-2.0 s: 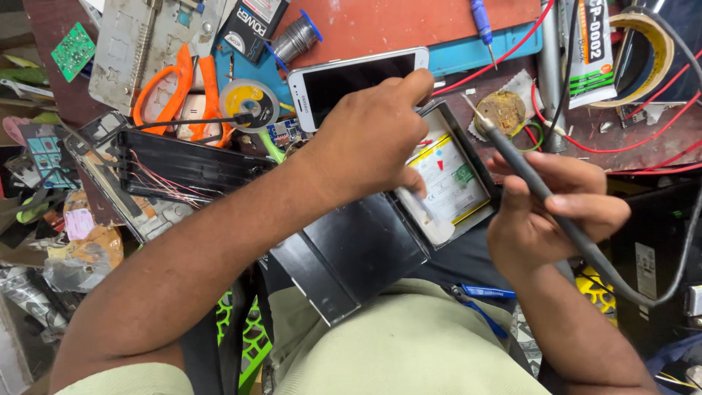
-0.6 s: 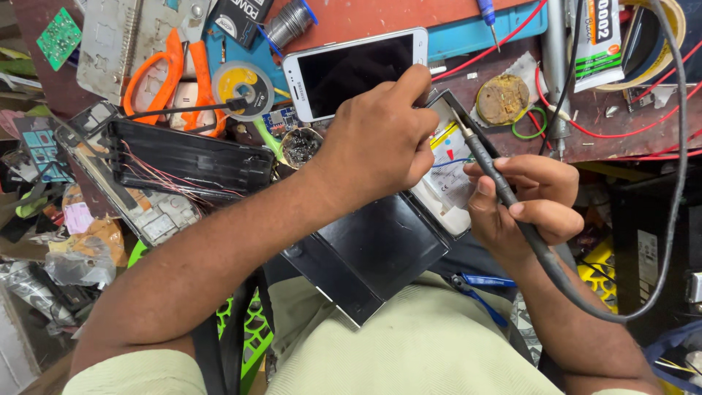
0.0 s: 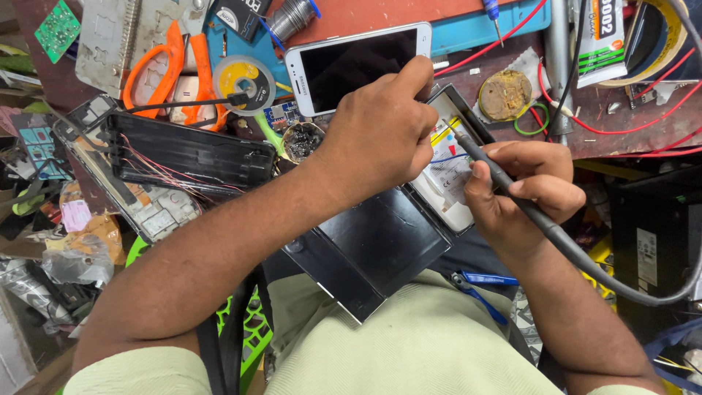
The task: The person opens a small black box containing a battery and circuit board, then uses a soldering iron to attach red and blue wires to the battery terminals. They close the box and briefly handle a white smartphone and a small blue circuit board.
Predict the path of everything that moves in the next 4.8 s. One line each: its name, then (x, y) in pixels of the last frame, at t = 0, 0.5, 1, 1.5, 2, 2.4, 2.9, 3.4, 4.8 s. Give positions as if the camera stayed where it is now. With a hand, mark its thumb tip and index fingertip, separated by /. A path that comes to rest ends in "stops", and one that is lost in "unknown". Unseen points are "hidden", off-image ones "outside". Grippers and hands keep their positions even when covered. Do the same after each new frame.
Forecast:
grey soldering iron: (507, 184) (505, 187) (503, 190) (504, 190) (513, 186) (517, 188) (520, 190) (549, 183) (512, 187)
right hand: (472, 166)/(531, 179) (468, 167)/(526, 182) (465, 167)/(522, 183) (466, 167)/(525, 181) (475, 162)/(536, 175) (479, 161)/(541, 179) (486, 169)/(547, 184) (521, 179)/(581, 186) (470, 160)/(531, 175)

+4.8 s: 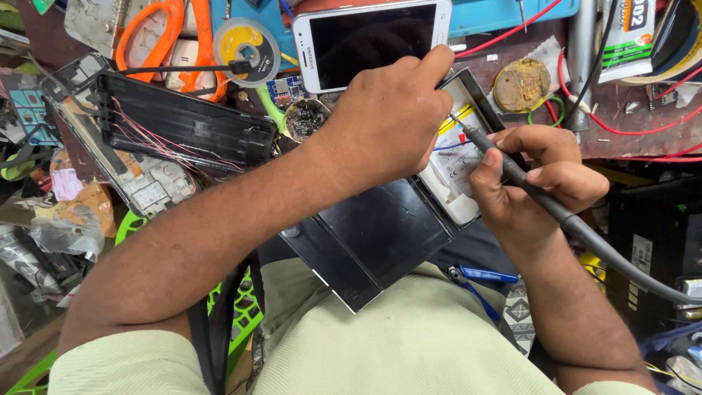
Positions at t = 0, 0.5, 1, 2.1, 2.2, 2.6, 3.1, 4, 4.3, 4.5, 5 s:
grey soldering iron: (524, 181) (524, 180) (526, 175) (530, 179) (529, 174) (529, 174) (570, 177) (623, 149) (620, 152) (604, 148) (601, 149)
small black box with hinged lid: (415, 187) (414, 186) (414, 187) (414, 186) (414, 186) (414, 187) (423, 192) (497, 138) (497, 141) (487, 147) (486, 146)
left hand: (425, 126)/(419, 120) (428, 126)/(421, 119) (427, 124)/(420, 122) (428, 125)/(420, 118) (425, 126)/(418, 119) (427, 127)/(423, 117) (419, 116)/(444, 99) (379, 184)/(368, 169) (383, 162)/(374, 181) (387, 162)/(379, 165) (362, 171)/(369, 152)
right hand: (482, 150)/(546, 169) (480, 150)/(547, 167) (495, 152)/(558, 173) (501, 161)/(563, 183) (504, 167)/(567, 187) (508, 170)/(567, 189) (546, 181)/(596, 187) (586, 156)/(614, 166) (556, 152)/(594, 160) (542, 156)/(592, 165) (501, 160)/(586, 175)

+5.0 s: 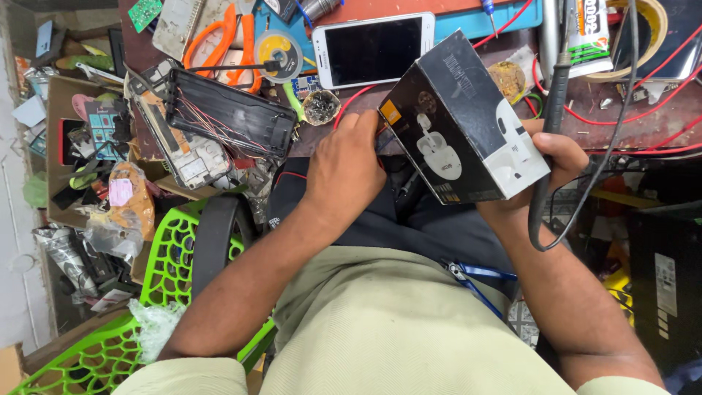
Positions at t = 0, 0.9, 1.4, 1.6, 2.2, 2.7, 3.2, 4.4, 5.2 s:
grey soldering iron: (553, 115) (556, 119) (547, 120) (544, 117) (542, 116) (540, 116) (567, 106) (592, 99) (588, 104)
small black box with hinged lid: (463, 121) (419, 162) (415, 163) (417, 158) (420, 155) (418, 154) (416, 146) (481, 106) (494, 110)
thin blue wire: (443, 121) (443, 121) (443, 121) (443, 121) (462, 107) (457, 103) (452, 99) hidden hidden
left hand: (364, 149)/(369, 132) (356, 154)/(337, 182) (419, 97)/(416, 95) (412, 102)/(408, 97) (444, 114)/(426, 103) (440, 99)/(431, 93) (300, 85)/(299, 77) (390, 139)/(389, 142) (450, 148)/(451, 73)
right hand: (476, 133)/(542, 137) (533, 145)/(548, 137) (520, 152)/(539, 141) (518, 151)/(535, 142) (517, 152)/(534, 143) (516, 151)/(532, 141) (546, 133)/(559, 126) (534, 109)/(564, 111) (521, 112)/(572, 118)

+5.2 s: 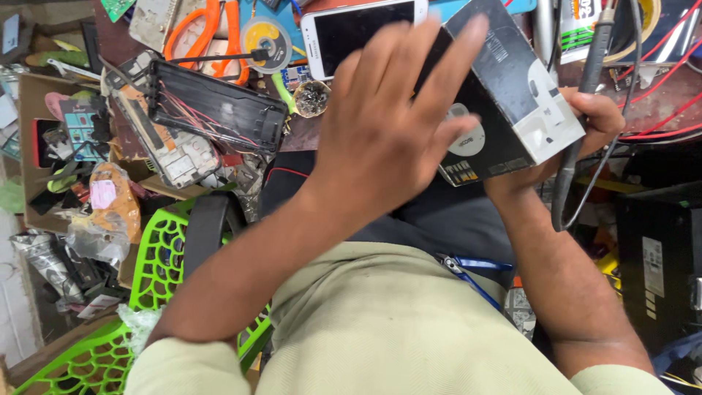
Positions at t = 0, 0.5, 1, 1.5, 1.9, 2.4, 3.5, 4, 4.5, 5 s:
grey soldering iron: (587, 88) (584, 85) (578, 84) (576, 79) (575, 76) (553, 75) (515, 127) stops
small black box with hinged lid: (494, 97) (425, 140) (432, 135) (426, 135) (427, 138) (421, 145) stops
left hand: (452, 136)/(454, 56) (416, 117)/(396, 116) (415, 101)/(403, 96) (407, 105)/(399, 86) (409, 104)/(405, 99) (406, 101)/(403, 97) (405, 106)/(403, 91) (407, 106)/(405, 92) (407, 102)/(403, 95) (408, 96)/(403, 93)
right hand: (519, 99)/(571, 103) (561, 106)/(568, 104) (554, 111)/(571, 106) (551, 116)/(569, 105) (553, 114)/(569, 103) (534, 113)/(562, 86) (478, 115)/(514, 113) (478, 110)/(515, 110) stops

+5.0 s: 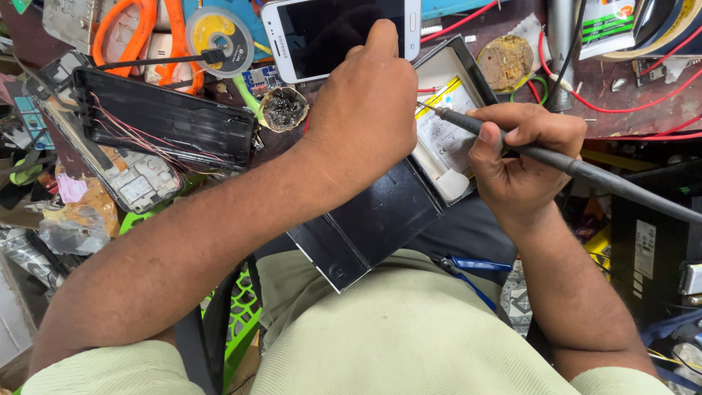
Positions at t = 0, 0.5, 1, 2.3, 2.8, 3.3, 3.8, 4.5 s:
grey soldering iron: (523, 148) (522, 147) (522, 147) (526, 141) (526, 141) (539, 145) (554, 141) (559, 144)
right hand: (480, 126)/(526, 130) (479, 125)/(527, 129) (480, 123)/(527, 127) (485, 118)/(527, 125) (483, 119)/(527, 122) (518, 121)/(557, 131) (549, 153)/(582, 145) (554, 152)/(584, 147)

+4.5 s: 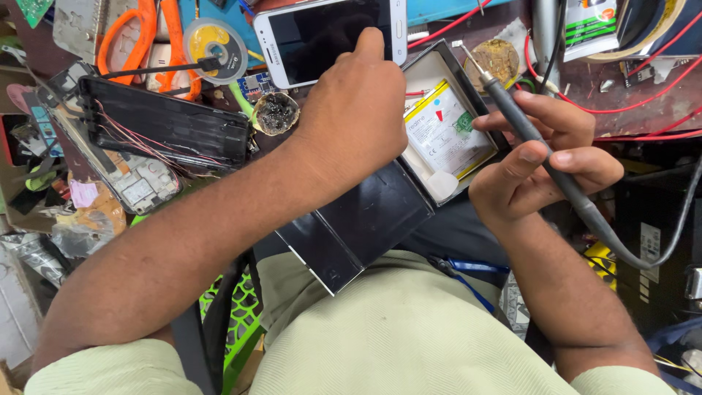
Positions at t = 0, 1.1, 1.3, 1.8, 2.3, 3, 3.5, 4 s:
grey soldering iron: (535, 143) (533, 154) (533, 155) (533, 156) (546, 149) (533, 128) (532, 123) (513, 141)
small black box with hinged lid: (398, 167) (396, 167) (396, 167) (396, 167) (395, 170) (394, 165) (397, 162) (396, 149)
left hand: (386, 119)/(378, 103) (388, 108)/(380, 98) (388, 111)/(381, 101) (386, 114)/(379, 104) (388, 113)/(380, 109) (399, 126)/(384, 116) (396, 128)/(385, 112) (393, 106)/(387, 105)
right hand: (529, 151)/(561, 145) (519, 134)/(551, 143) unknown

